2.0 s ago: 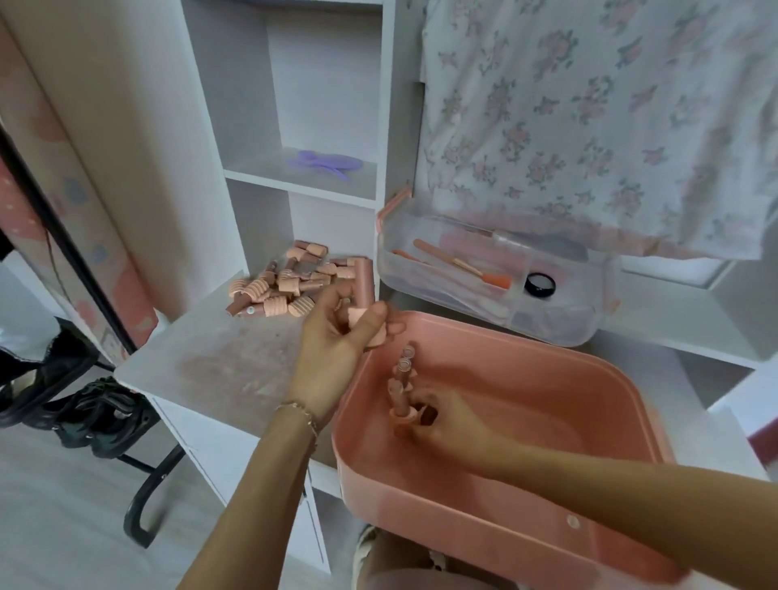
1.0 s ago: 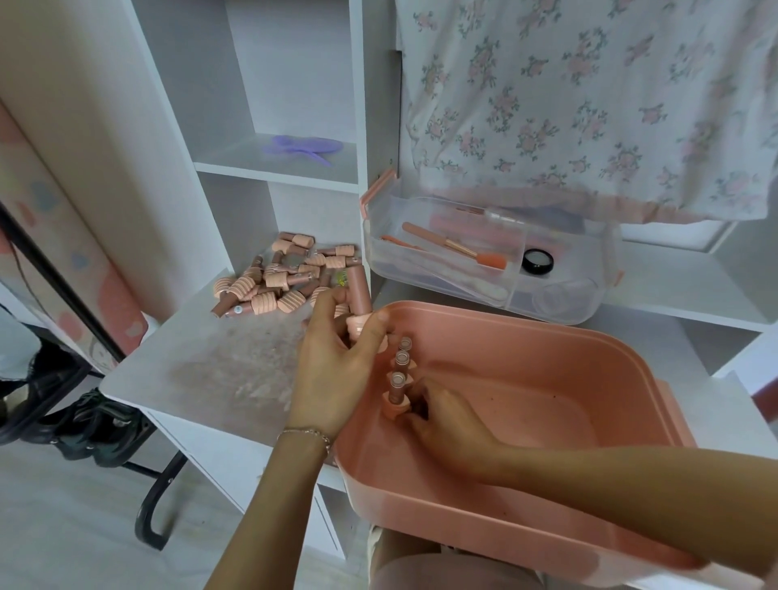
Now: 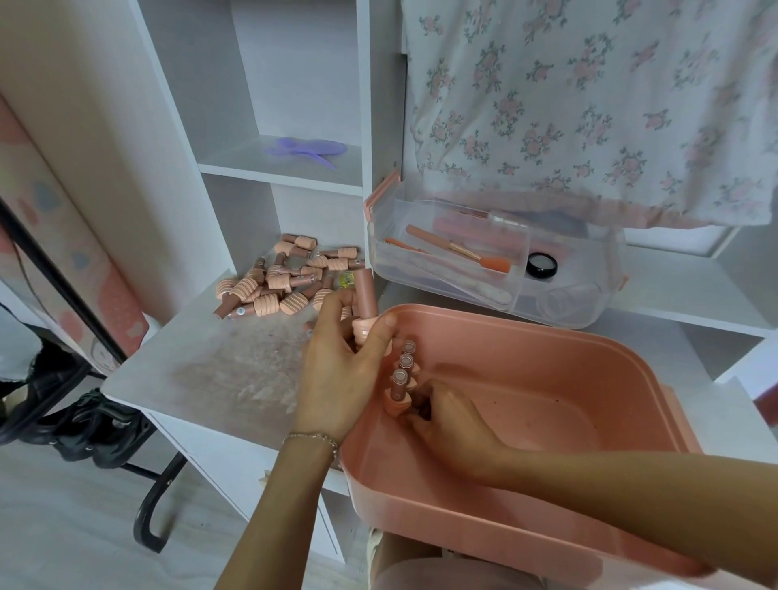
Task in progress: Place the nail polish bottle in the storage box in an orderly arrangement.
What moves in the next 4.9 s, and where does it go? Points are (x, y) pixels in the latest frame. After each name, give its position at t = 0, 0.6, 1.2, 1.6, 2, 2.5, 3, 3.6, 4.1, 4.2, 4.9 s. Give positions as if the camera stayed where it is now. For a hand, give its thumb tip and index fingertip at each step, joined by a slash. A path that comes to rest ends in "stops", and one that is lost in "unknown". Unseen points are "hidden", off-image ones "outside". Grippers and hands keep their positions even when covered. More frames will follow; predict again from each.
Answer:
peach nail polish bottle with white cap label: (368, 313) (387, 320) (396, 422) (389, 460) (392, 447) (403, 436) (395, 406) stops
left hand: (394, 313)/(375, 299) (402, 330)/(396, 315) (366, 359)/(370, 324) (364, 360)/(366, 328) (363, 362)/(367, 330) (361, 361)/(363, 329) (361, 354)/(368, 325) (361, 353)/(365, 323) (362, 353)/(367, 325) (361, 353)/(366, 325) (343, 345)/(361, 334)
right hand: (399, 408)/(417, 414) (388, 354)/(392, 338) (409, 436)/(404, 443) (398, 462)/(383, 413) (395, 466)/(390, 447) (405, 446)/(405, 435) (394, 423)/(402, 419) (390, 420)/(400, 414) (398, 415)/(404, 419) (397, 415)/(403, 419) (380, 333)/(368, 314)

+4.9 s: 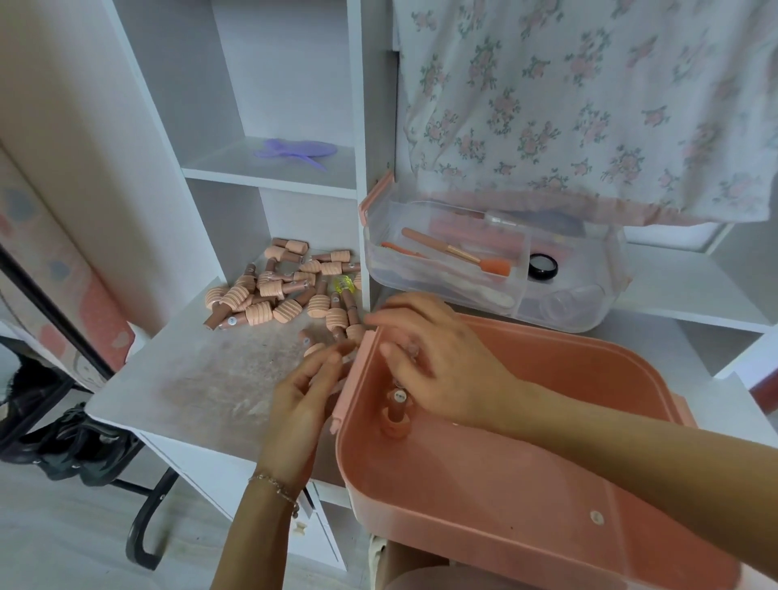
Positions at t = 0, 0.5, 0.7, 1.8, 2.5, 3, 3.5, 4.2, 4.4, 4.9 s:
peach nail polish bottle: (319, 302) (319, 302) (319, 302) (303, 305) (493, 362) (573, 409) (553, 450) (522, 471) (505, 463) (490, 453)
peach nail polish bottle with black-ringed cap: (312, 347) (311, 347) (314, 346) (249, 332) (315, 373) (390, 402) (400, 385) (382, 389) stops
left hand: (341, 354)/(359, 341) (315, 339)/(297, 342) (311, 341)/(305, 342) (262, 334)/(250, 327) (337, 362)/(354, 359) (406, 389)/(419, 382) (416, 380)/(418, 382) (393, 387)/(401, 385) stops
right hand: (380, 341)/(366, 320) (350, 365)/(351, 372) (342, 331)/(333, 330) (298, 314)/(299, 300) (477, 350)/(464, 341) (547, 416)/(563, 416) (540, 454)/(528, 433) (519, 477)/(536, 471) (508, 472)/(506, 462) (490, 463)/(494, 452)

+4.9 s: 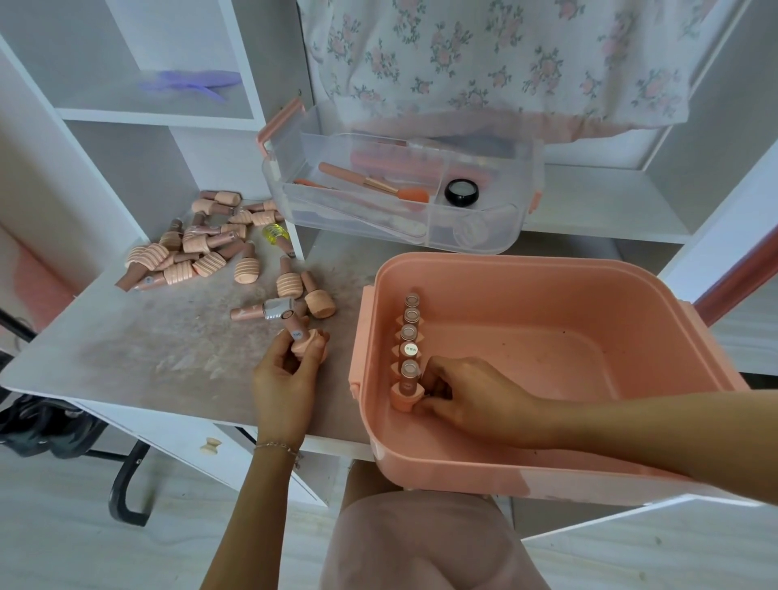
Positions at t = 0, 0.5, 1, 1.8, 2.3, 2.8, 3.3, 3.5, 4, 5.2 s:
peach nail polish bottle with black-ringed cap: (303, 336) (303, 338) (287, 337) (427, 318) (432, 421) (415, 415) (407, 408) stops
left hand: (320, 335)/(320, 327) (319, 334)/(321, 324) (300, 336)/(289, 318) (358, 309)/(360, 278) (371, 327)/(378, 297) (371, 331)/(383, 305) (370, 329)/(378, 298) (368, 330)/(375, 298) (367, 328)/(378, 298) (300, 341)/(275, 322)
right hand: (414, 397)/(420, 387) (412, 401)/(425, 392) (432, 346)/(462, 366) (433, 344)/(430, 328) (451, 424)/(440, 414) (421, 438)/(436, 420) (421, 418)/(436, 417) (418, 416)/(432, 414) (414, 417)/(425, 414) (331, 330)/(313, 318)

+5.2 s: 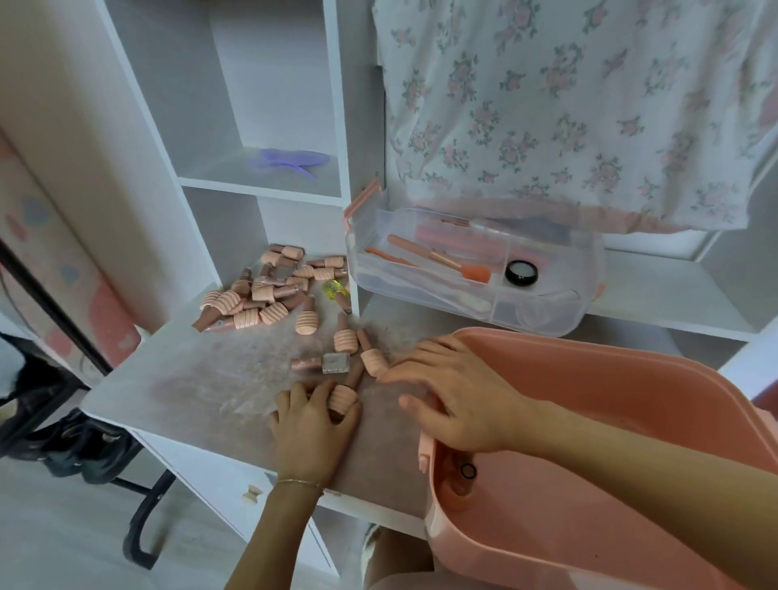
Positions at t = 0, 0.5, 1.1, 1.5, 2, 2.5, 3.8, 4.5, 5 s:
silver square nail polish bottle: (326, 362) (313, 361) (294, 318) (522, 361) (513, 400) (513, 395) (496, 390) (514, 385) (514, 385)
ribbed peach nail polish bottle: (345, 393) (215, 419) (218, 403) (384, 333) (475, 328) (482, 333) (481, 333) (494, 348) (507, 367)
left hand: (354, 397)/(331, 375) (243, 414)/(216, 412) (237, 395)/(242, 379) (406, 345)/(416, 312) (490, 333)/(495, 321) (495, 342)/(501, 333) (497, 342)/(506, 329) (514, 366)/(504, 345) (495, 347)/(499, 329)
right hand: (399, 396)/(379, 381) (311, 362)/(313, 348) (286, 321)/(291, 326) (505, 356)/(485, 358) (506, 410)/(510, 413) (523, 407)/(511, 407) (503, 402)/(498, 398) (522, 400)/(510, 382) (494, 388)/(503, 364)

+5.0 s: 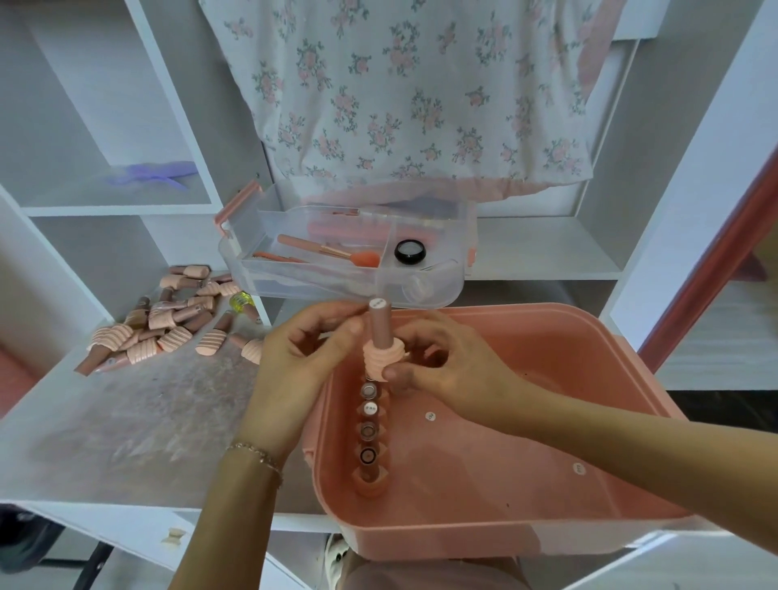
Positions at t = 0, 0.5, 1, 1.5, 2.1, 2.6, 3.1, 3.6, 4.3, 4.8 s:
ribbed peach nail polish bottle: (383, 346) (428, 392) (401, 387) stops
ribbed peach nail polish bottle: (249, 349) (249, 349) (249, 349) (249, 349) (249, 349) (249, 349) (240, 343) (238, 350) (233, 316) (445, 396)
ribbed peach nail polish bottle: (214, 338) (214, 338) (214, 338) (214, 338) (214, 338) (214, 338) (214, 338) (215, 337) (163, 308) (337, 319)
left hand: (361, 328)/(367, 309) (343, 338)/(346, 308) (343, 338)/(346, 314) (343, 337)/(345, 315) (342, 338)/(343, 314) (277, 340)/(292, 333) (179, 344)/(185, 337) (208, 336)/(203, 319) (177, 316)/(170, 294) (360, 337)/(352, 304)
right hand: (378, 369)/(375, 344) (433, 403)/(432, 399) (420, 400)/(420, 395) (418, 401)/(413, 395) (425, 397)/(420, 391) (342, 323)/(333, 318) (225, 336)/(235, 347) (229, 345)/(244, 352) (211, 313)/(228, 313) (433, 407)/(453, 392)

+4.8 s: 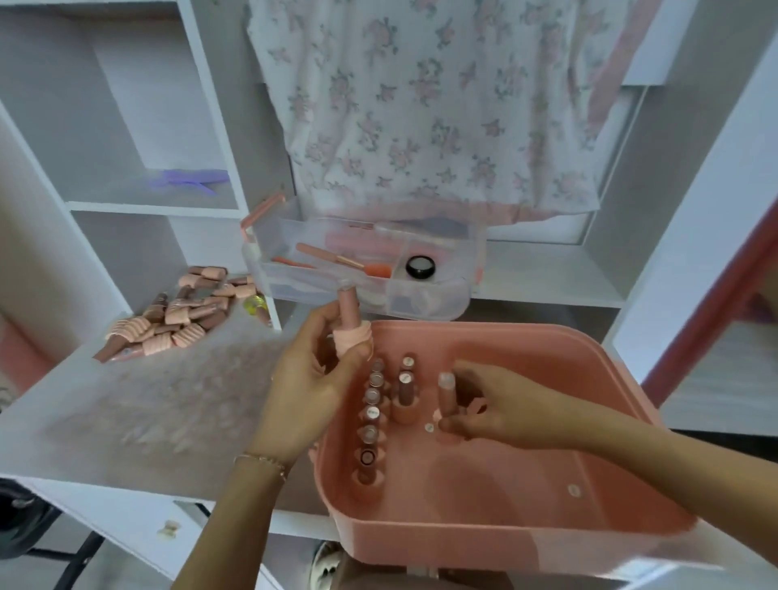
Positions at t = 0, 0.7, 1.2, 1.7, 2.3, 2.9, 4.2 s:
ribbed peach nail polish bottle: (449, 409) (440, 441) (412, 424) (403, 418) stops
ribbed peach nail polish bottle: (351, 326) (357, 336) (355, 332) (356, 333) (363, 338) (376, 338) (419, 450)
left hand: (372, 344)/(367, 313) (375, 357)/(370, 330) (374, 355)/(368, 326) (372, 354)/(367, 327) (376, 360)/(367, 329) (383, 366)/(378, 326) (347, 360)/(359, 341)
right hand: (436, 419)/(456, 406) (445, 447)/(451, 441) (418, 443)/(425, 434) (411, 436)/(417, 426) (425, 402)/(446, 414) (383, 361)/(379, 349) (418, 450)/(428, 450)

